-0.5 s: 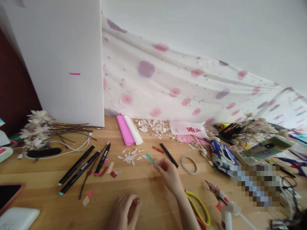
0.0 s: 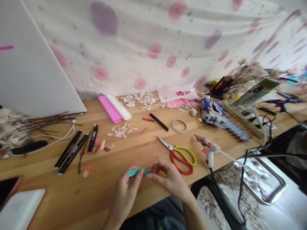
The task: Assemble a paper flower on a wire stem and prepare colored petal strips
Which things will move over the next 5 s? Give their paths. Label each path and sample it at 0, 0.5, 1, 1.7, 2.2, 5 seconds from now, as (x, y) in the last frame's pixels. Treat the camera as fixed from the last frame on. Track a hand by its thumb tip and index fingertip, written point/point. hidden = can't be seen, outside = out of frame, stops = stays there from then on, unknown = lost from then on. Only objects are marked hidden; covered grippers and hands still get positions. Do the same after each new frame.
teal paper strip: (138, 172) (143, 173) (137, 175) (135, 171) (144, 159) (143, 164)
red and yellow scissors: (177, 155) (177, 155) (177, 155) (172, 154) (174, 171) hidden
left hand: (143, 169)/(144, 174) (143, 170)/(143, 173) (138, 165)/(140, 170) (135, 167)/(136, 171) (142, 155)/(140, 157) (154, 158)/(155, 163)
right hand: (146, 172)/(148, 170) (147, 179)/(148, 178) (160, 170)/(160, 170) (180, 163)/(178, 156) (175, 199)/(161, 170) unknown

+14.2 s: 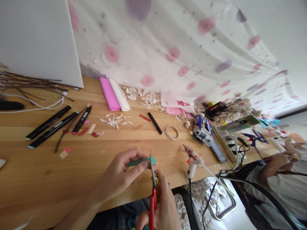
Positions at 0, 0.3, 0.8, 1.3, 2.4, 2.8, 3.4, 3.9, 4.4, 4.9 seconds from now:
right hand: (139, 206)/(152, 171) (139, 205)/(151, 171) (137, 211)/(154, 171) (134, 212)/(155, 173) (141, 213)/(152, 173) (136, 210)/(152, 174) (137, 209)/(152, 174) (139, 211)/(152, 173) (135, 209)/(152, 175) (135, 212)/(152, 172)

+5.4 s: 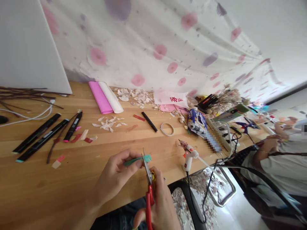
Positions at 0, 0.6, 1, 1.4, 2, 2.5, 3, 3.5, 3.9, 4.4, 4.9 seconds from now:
right hand: (126, 214)/(149, 170) (124, 217)/(149, 172) (124, 219)/(149, 172) (127, 207)/(148, 170) (128, 214)/(149, 167) (131, 203)/(146, 174) (134, 197)/(146, 174) (132, 197)/(148, 172) (134, 196)/(147, 173) (135, 196)/(146, 175) (129, 214)/(148, 171)

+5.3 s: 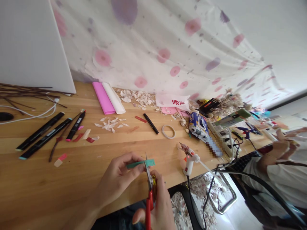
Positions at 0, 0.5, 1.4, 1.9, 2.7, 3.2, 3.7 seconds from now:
right hand: (131, 221)/(150, 172) (130, 218)/(150, 175) (126, 223)/(150, 171) (126, 215)/(151, 175) (124, 210)/(147, 173) (126, 205)/(149, 172) (129, 203)/(149, 174)

